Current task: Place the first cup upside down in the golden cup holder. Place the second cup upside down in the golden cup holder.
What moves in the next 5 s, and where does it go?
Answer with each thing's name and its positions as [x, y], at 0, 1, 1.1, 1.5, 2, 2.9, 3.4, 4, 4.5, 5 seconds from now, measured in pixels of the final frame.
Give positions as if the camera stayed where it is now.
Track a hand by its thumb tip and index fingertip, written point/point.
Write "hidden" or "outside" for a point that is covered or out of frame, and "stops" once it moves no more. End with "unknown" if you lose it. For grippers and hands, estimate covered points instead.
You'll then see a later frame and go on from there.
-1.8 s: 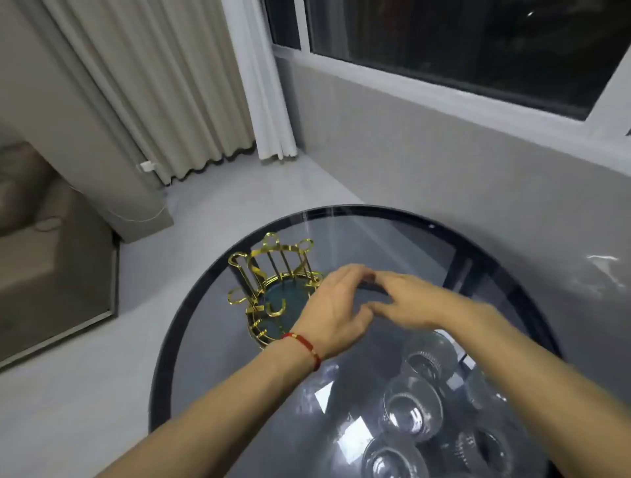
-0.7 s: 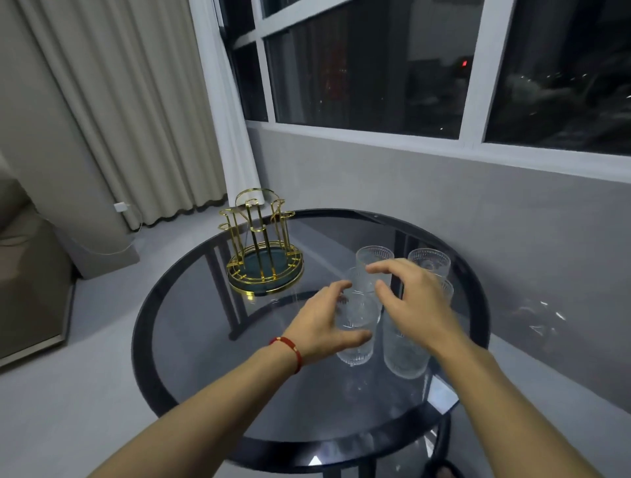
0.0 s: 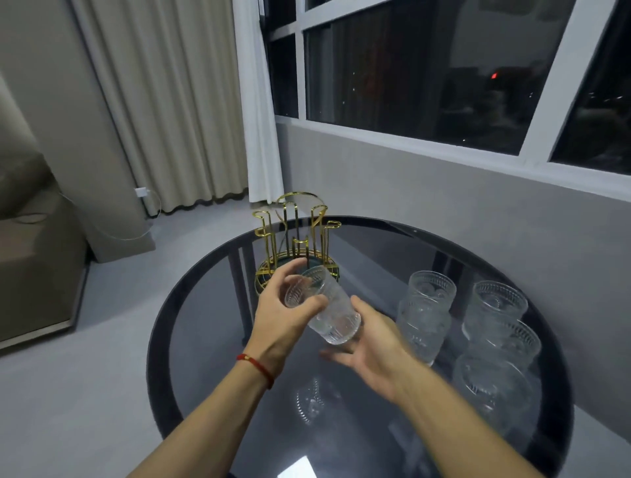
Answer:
clear textured glass cup: [326, 306] [294, 176] [290, 188] [287, 220] stops
clear textured glass cup: [490, 389] [490, 389] [490, 389] [490, 389] [490, 389] [490, 389] [456, 406] [326, 304] [372, 217] [334, 193]
left hand: [323, 299]/[311, 261] [307, 320]/[302, 286] [308, 320]/[301, 286] [309, 322]/[304, 290] [306, 317]/[299, 282] [469, 402]/[448, 337] [487, 435]/[457, 345] [327, 293]/[302, 275] [313, 312]/[305, 284] [313, 312]/[305, 283]
right hand: [350, 303]/[330, 305] [288, 162]/[305, 145] [280, 178]/[292, 160] [284, 219]/[278, 205] [292, 175]/[291, 188] [538, 354]/[528, 364] [492, 379]/[482, 388] [348, 294]/[332, 296] [377, 200]/[405, 191] [331, 177]/[352, 162]

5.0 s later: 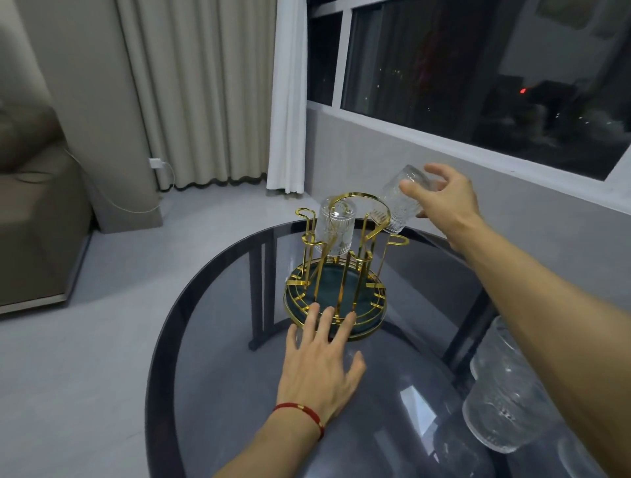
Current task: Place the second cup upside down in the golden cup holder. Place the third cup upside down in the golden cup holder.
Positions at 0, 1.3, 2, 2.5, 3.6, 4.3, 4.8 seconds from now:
clear textured glass cup: [399, 200] [371, 241] stops
clear textured glass cup: [505, 409] [505, 409] [511, 402] [455, 404] [322, 177] [304, 225] [299, 236]
left hand: [360, 348]/[350, 307] [358, 354]/[351, 309] [562, 456]/[490, 344] [506, 433]/[442, 345] [346, 357]/[341, 313] [347, 360]/[343, 317] [346, 361]/[342, 320]
right hand: [403, 179]/[426, 164] [461, 261]/[447, 232] outside [541, 440]/[518, 434] [319, 161]/[341, 119] [289, 212]/[296, 183] [297, 218]/[296, 198]

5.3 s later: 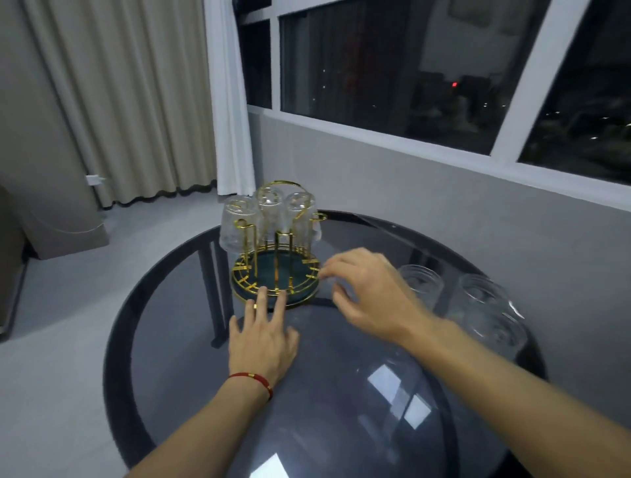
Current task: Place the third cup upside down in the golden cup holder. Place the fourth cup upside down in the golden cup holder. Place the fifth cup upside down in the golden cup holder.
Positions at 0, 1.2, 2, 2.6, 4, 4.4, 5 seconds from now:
clear textured glass cup: [493, 335] [449, 347] [349, 284] [322, 215] [315, 240] stops
left hand: [292, 323]/[280, 287] [447, 376]/[402, 313] [293, 286]/[298, 282] [294, 316]/[286, 285] [326, 342]/[326, 297] [399, 372]/[415, 320] [423, 340]/[405, 289]
right hand: [339, 286]/[324, 279] [438, 376]/[451, 326] [356, 277]/[371, 261] [316, 199]/[348, 183] [392, 321]/[379, 297] [449, 312]/[511, 286] [450, 313]/[475, 275]

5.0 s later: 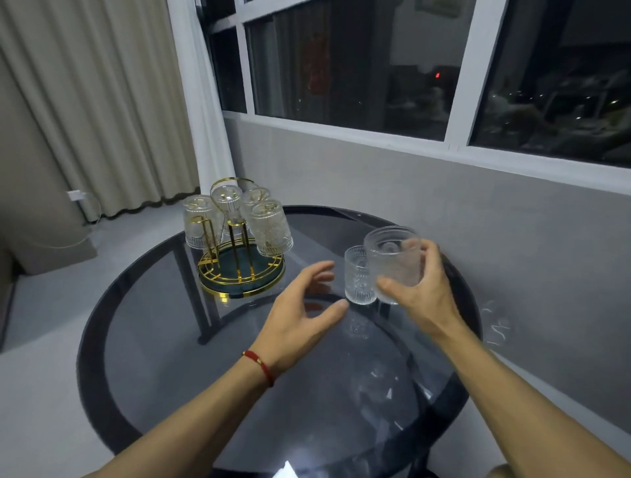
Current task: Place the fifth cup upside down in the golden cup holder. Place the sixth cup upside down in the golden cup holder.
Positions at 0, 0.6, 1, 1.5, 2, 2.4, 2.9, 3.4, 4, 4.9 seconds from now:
clear textured glass cup: [393, 263] [267, 279] [217, 221] [204, 219] [204, 242] stops
clear textured glass cup: [359, 275] [359, 275] [359, 275] [359, 275] [359, 275] [359, 275] [362, 274] [279, 294] [261, 255] [235, 242]
left hand: [347, 304]/[335, 263] [247, 276]/[242, 261] [236, 306]/[236, 279] [233, 312]/[234, 286] [232, 314]/[234, 290] [242, 308]/[247, 287] [261, 306]/[268, 287] [290, 296]/[263, 260] [228, 273]/[233, 264] [236, 320]/[236, 290]
right hand: [375, 281]/[401, 247] [280, 271]/[278, 272] [210, 223]/[229, 183] [190, 217]/[202, 183] [190, 233]/[200, 209] [283, 262]/[281, 238] [341, 289]/[382, 265] [271, 330]/[282, 275] [266, 257]/[283, 223] [226, 224]/[231, 210]

